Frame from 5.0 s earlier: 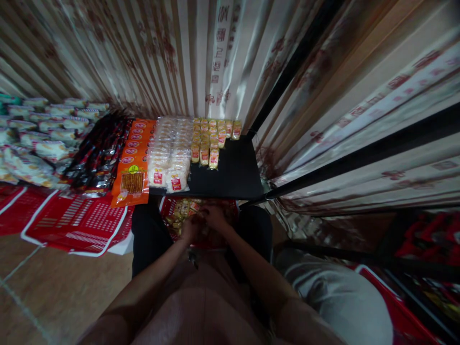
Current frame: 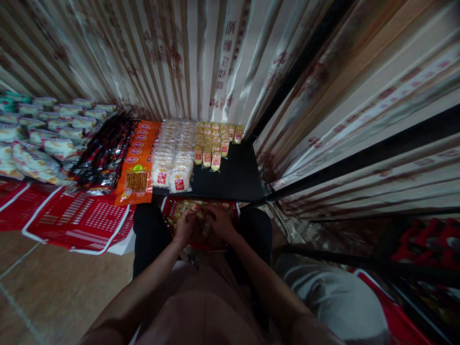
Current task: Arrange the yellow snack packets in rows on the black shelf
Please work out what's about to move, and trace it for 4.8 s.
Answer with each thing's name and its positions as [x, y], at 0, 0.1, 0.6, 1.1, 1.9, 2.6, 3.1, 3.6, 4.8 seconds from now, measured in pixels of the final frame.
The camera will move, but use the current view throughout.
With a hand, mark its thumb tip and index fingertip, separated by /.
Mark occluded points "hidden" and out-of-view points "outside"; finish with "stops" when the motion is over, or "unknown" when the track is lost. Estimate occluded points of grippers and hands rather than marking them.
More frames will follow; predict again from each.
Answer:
yellow snack packet with red label: [201, 215] [199, 215] [200, 201] [215, 187] [234, 167] [227, 154] stops
left hand: [196, 216]/[196, 215] [193, 215]/[194, 215] [197, 199]/[196, 199] [214, 182]/[211, 183] [231, 168]/[234, 162] [222, 170]/[227, 163] [222, 171]/[228, 164] [219, 178]/[225, 173] [205, 224]/[207, 219]
right hand: [210, 217]/[203, 210] [209, 216]/[201, 206] [205, 209]/[202, 198] [218, 191]/[213, 184] [232, 171]/[237, 163] [226, 158]/[231, 151] [226, 160]/[228, 155] [229, 167]/[231, 161] [209, 218]/[204, 213]

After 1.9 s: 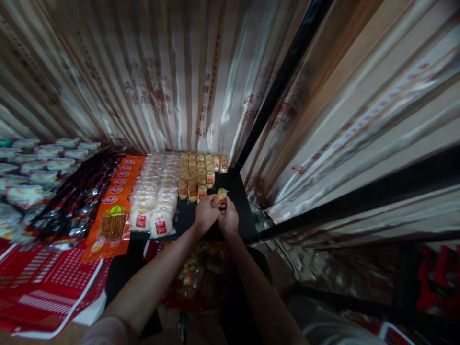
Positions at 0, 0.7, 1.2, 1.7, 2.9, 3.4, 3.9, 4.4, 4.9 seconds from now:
yellow snack packet with red label: [221, 198] [213, 184] stops
yellow snack packet with red label: hidden hidden hidden hidden hidden [188, 258] [194, 244] [205, 224] [218, 208]
left hand: [216, 202]/[219, 196] [207, 206]/[212, 196] [207, 206]/[213, 197] [204, 215]/[211, 208] [193, 271]/[196, 263] [181, 268]/[185, 254] [192, 251]/[191, 242] [204, 230]/[206, 223] [213, 214]/[219, 203]
right hand: [218, 206]/[223, 195] [211, 191]/[217, 183] [212, 193]/[214, 186] [213, 202]/[216, 194] [198, 263]/[192, 256] [193, 257]/[189, 249] [200, 255]/[197, 234] [210, 236]/[211, 225] [214, 215]/[216, 205]

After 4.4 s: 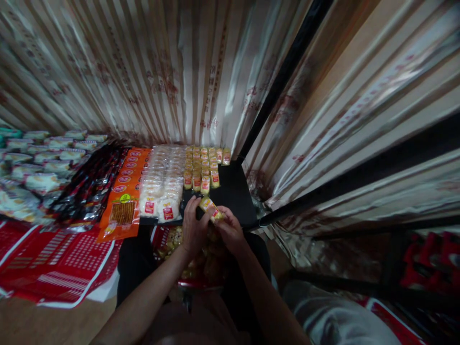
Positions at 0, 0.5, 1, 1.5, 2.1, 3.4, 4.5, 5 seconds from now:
yellow snack packet with red label: [211, 209] [221, 195] [218, 185] [216, 184] stops
left hand: [210, 215]/[211, 208] [218, 201]/[223, 191] [210, 200]/[216, 190] [207, 197]/[205, 187] [204, 190]/[205, 190] [205, 209]/[210, 208] [177, 242]/[178, 240] [180, 239]/[181, 239]
right hand: [216, 219]/[216, 210] [218, 203]/[219, 193] [220, 188]/[219, 183] [219, 185]/[219, 179] [217, 186]/[218, 180] [216, 211]/[213, 205] [180, 236]/[178, 234] [185, 240]/[179, 236]

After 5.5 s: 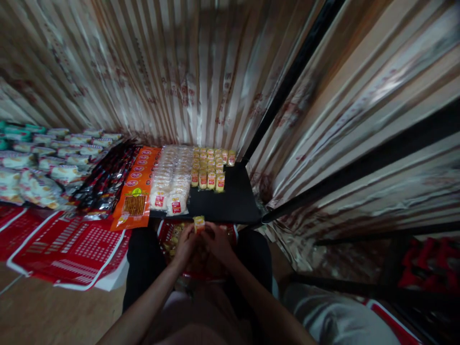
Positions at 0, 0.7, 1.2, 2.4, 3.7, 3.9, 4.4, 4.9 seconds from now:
yellow snack packet with red label: [199, 224] [239, 174] [229, 162] [225, 162] stops
yellow snack packet with red label: hidden hidden hidden hidden hidden [211, 239] [213, 218] [234, 201]
left hand: [197, 233]/[198, 224] [236, 182]/[238, 171] unknown
right hand: [203, 232]/[201, 224] [239, 179]/[240, 175] [232, 165]/[234, 164] [234, 174]/[230, 171] [215, 243]/[216, 244] [218, 242]/[214, 241] [225, 212]/[225, 206] [236, 204]/[238, 198]

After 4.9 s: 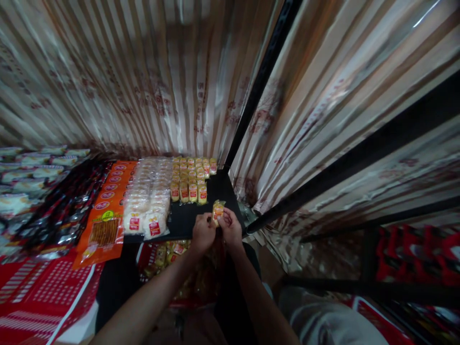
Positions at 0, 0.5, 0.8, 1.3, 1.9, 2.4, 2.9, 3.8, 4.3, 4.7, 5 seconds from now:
yellow snack packet with red label: [218, 212] [215, 180] [209, 175] stops
yellow snack packet with red label: hidden hidden hidden hidden hidden hidden hidden [190, 245] [209, 218] [218, 206] [220, 192]
left hand: [212, 221]/[213, 216] [216, 201]/[217, 186] [211, 197]/[213, 183] [210, 196]/[213, 181] [215, 198]/[218, 185] [212, 244]/[216, 229] unknown
right hand: [218, 216]/[221, 210] [218, 185]/[218, 179] [213, 178]/[213, 174] [212, 178]/[211, 178] [217, 186]/[213, 181] [213, 226]/[206, 220] [205, 276]/[199, 274] [199, 254]/[196, 241] [210, 227]/[212, 218] [217, 212]/[219, 206] [217, 198]/[220, 194]

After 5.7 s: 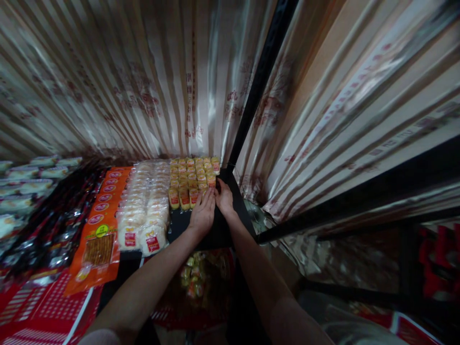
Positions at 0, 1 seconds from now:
left hand: [212, 210]/[217, 196] [205, 226]/[209, 212]
right hand: [215, 188]/[216, 179] [212, 205]/[212, 197]

